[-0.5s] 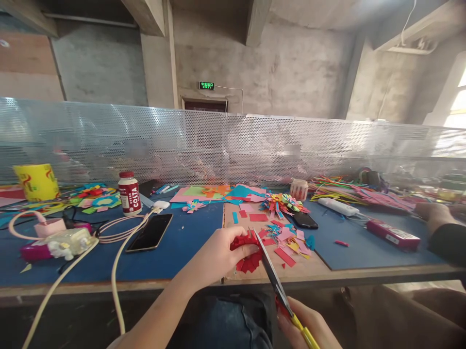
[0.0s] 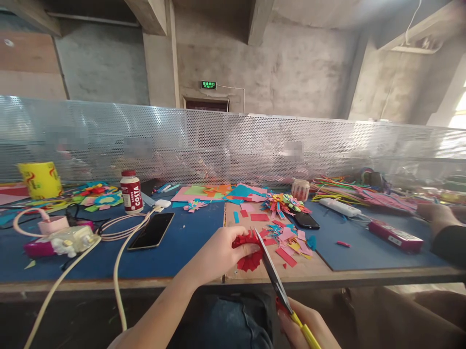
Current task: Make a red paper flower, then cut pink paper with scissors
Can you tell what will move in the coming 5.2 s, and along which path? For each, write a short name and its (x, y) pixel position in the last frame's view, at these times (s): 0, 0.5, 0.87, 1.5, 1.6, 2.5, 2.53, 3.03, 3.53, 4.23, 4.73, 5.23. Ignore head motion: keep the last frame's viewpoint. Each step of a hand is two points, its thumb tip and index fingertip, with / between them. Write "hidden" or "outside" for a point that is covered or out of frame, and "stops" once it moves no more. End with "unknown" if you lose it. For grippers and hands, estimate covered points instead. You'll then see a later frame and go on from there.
red paper flower: (248, 251) (248, 243) (247, 242) (237, 227) (238, 229) (241, 240) (242, 240) (240, 234) (247, 238) (253, 242) stops
scissors with yellow and red handles: hidden hidden (280, 280) (294, 280) (295, 283) (289, 283) (289, 282) (287, 280) (285, 287) hidden hidden (285, 289)
left hand: (260, 246)/(257, 255) (260, 239)/(257, 247) (261, 238)/(257, 243) (248, 231)/(240, 230) (248, 232)/(243, 230) (254, 242)/(250, 242) (254, 241)/(250, 242) (250, 238)/(244, 229) (255, 238)/(245, 227) (261, 246)/(251, 232) (262, 247)/(253, 234) (264, 248)/(255, 235)

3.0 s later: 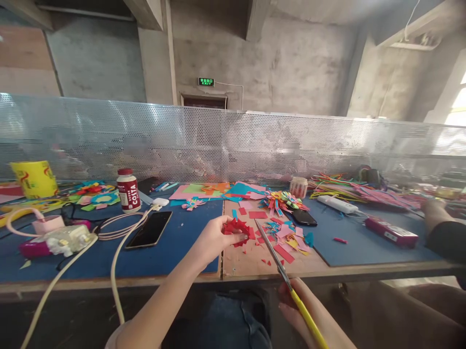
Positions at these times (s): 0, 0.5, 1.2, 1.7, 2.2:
red paper flower: (238, 232) (245, 235) (251, 239) stops
scissors with yellow and red handles: (285, 276) (282, 283) hidden hidden (282, 285)
left hand: (247, 236)/(241, 227) (252, 236)/(243, 225) (258, 243)/(249, 229) (259, 244)/(250, 232) (262, 246)/(253, 232)
right hand: (282, 301)/(279, 292) (279, 302)/(283, 316) unknown

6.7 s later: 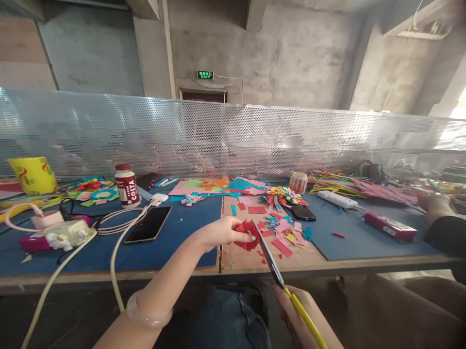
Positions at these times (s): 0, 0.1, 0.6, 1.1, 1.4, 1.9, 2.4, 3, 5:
red paper flower: hidden (244, 230) (236, 225) (246, 228) (248, 228) (249, 230) (251, 235) (250, 237) (183, 218)
scissors with yellow and red handles: (278, 277) (279, 274) (305, 270) (288, 278) (282, 277) (282, 278) (281, 280) (281, 282) hidden
right hand: (270, 283)/(286, 312) (271, 282)/(286, 310) (282, 283)/(286, 272) (281, 283)/(283, 305) (272, 285)/(277, 307) (274, 284)/(278, 307) (273, 285)/(282, 310) (271, 286)/(283, 315) unknown

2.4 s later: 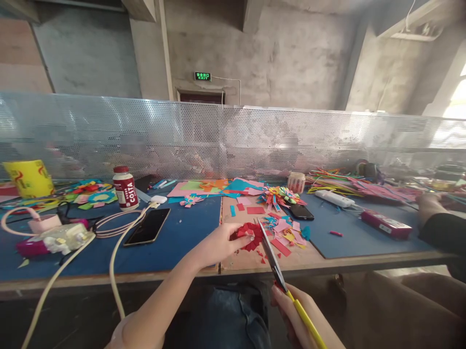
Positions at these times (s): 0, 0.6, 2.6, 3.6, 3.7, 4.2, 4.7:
red paper flower: (250, 236) (249, 238) (182, 220) (189, 222) stops
scissors with yellow and red handles: (280, 279) (280, 281) hidden (199, 214) stops
left hand: (253, 239)/(253, 242) (253, 241)/(255, 244) (187, 219)/(188, 222) (192, 220)/(193, 224) (192, 220)/(193, 224) (193, 221)/(195, 225) (194, 222)/(196, 227)

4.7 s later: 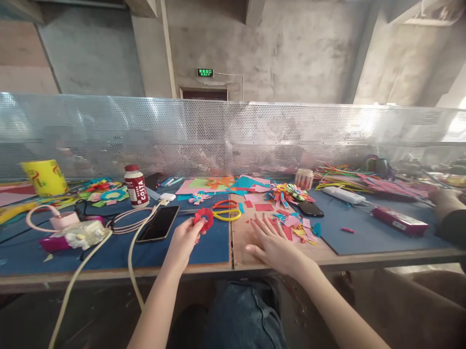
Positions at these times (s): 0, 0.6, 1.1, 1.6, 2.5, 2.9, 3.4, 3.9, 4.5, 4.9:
red paper flower: (203, 220) (204, 221) (205, 221) (204, 222) (217, 225) (238, 226) (237, 225) (237, 226) (237, 227) (240, 226)
pile of colored paper scraps: (295, 229) (288, 229) (284, 229) (283, 233) (291, 230) stops
left hand: (207, 219)/(207, 224) (208, 220)/(208, 223) (207, 220)/(208, 222) (208, 220)/(208, 222) (221, 222)/(221, 228) (240, 222)/(244, 225) (235, 219)/(235, 226) (233, 220)/(234, 228) (232, 220)/(232, 227) (236, 224)/(236, 225)
right hand: (247, 247)/(252, 220) (305, 216)/(301, 212) (290, 205)/(286, 205) (273, 212)/(272, 209) (265, 234)/(258, 229) (239, 219)/(239, 226) (241, 224)/(243, 234) (238, 227)/(236, 235) (241, 229)/(239, 238) (246, 224)/(246, 236)

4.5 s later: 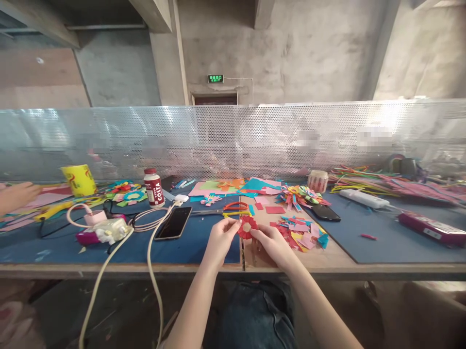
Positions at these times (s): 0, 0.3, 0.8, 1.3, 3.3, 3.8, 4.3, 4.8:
pink paper sheet: (267, 200) (267, 200) (267, 200) (267, 200) (267, 200) (267, 200) (267, 200) (251, 201)
right hand: (251, 230)/(249, 238) (256, 225)/(256, 237) (251, 229)/(253, 238) (247, 232)/(249, 238) (246, 199)/(249, 194) (240, 202)/(241, 197) (240, 199)/(242, 195) (252, 193)/(256, 191)

